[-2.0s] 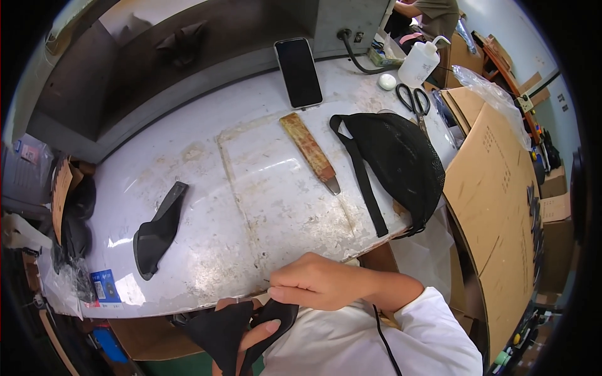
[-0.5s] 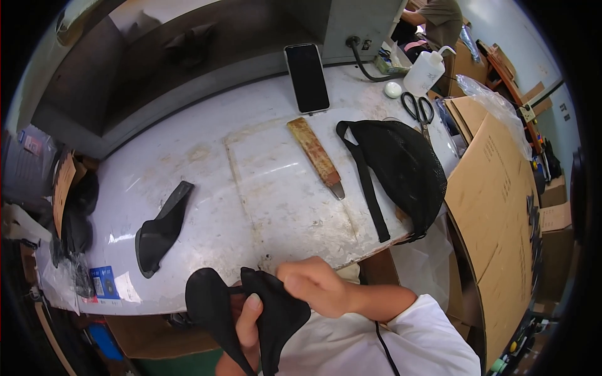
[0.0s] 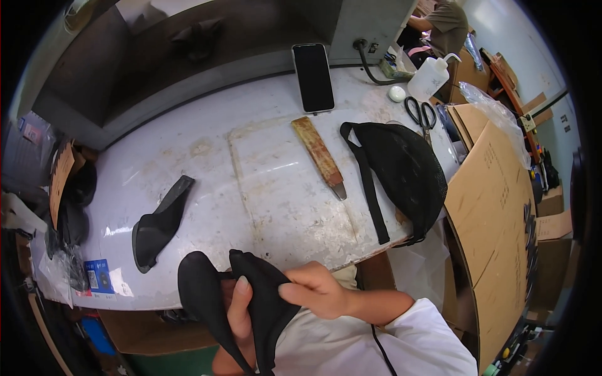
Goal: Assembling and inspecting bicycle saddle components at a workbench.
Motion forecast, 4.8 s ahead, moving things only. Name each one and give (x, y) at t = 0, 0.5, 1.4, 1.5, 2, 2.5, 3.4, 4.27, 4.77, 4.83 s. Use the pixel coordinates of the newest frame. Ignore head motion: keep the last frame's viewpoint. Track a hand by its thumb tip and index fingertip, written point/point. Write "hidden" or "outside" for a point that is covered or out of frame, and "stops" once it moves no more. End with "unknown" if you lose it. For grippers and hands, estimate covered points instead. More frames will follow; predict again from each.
black fabric-covered saddle: (240, 303) (269, 298) (306, 273) (307, 271) (305, 268) (290, 319) (284, 295) (289, 274) (280, 267) (288, 265)
left hand: (244, 280)/(261, 273) (237, 281)/(254, 267) (276, 292)/(262, 291) (276, 294)/(263, 295) (252, 280)/(260, 288) (258, 302)/(272, 308) (258, 282)/(268, 300) (278, 281)/(281, 265) (266, 269)/(266, 267) (260, 269)/(260, 277)
right hand: (284, 284)/(287, 300) (310, 269)/(283, 271) (288, 308)/(280, 267) (289, 307)/(281, 267) (292, 301)/(273, 278) (289, 311)/(269, 262) (290, 298)/(282, 236) (294, 253)/(297, 205) (301, 232)/(290, 206) (312, 223)/(290, 207)

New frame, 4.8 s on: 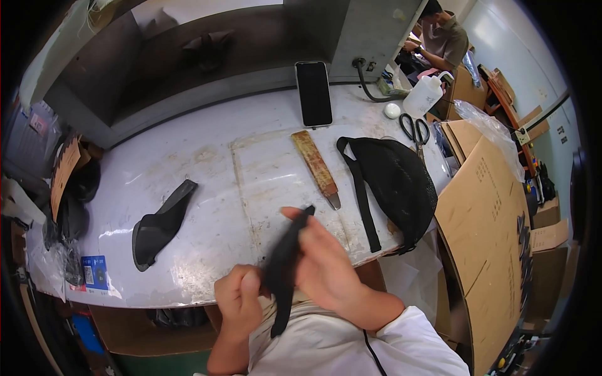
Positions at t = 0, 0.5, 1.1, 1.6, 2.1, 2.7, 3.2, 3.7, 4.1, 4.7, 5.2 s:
black fabric-covered saddle: (285, 266) (271, 250) (143, 322) hidden hidden hidden hidden hidden hidden hidden hidden
glossy black split saddle shell: hidden hidden hidden hidden (525, 233) (556, 175) (385, 268) (293, 273) (276, 298) (278, 296) (247, 295)
left hand: (257, 270)/(257, 278) (235, 276)/(258, 297) (225, 269)/(235, 276) (222, 273)/(234, 291) (249, 243)/(248, 252) (240, 252)/(248, 262) (259, 242)/(277, 236) (223, 254)/(238, 249) (223, 280)/(231, 279) (223, 286)/(225, 282) (185, 274)/(194, 278)
right hand: (308, 227)/(288, 212) (364, 251)/(271, 259) (247, 342)/(223, 322) (365, 270)/(363, 263) (518, 237)/(519, 236) (544, 199)/(548, 194) (378, 229)/(359, 158) (238, 255)/(227, 242) (272, 310)/(277, 311) (260, 300)/(273, 306) (306, 298)/(298, 314)

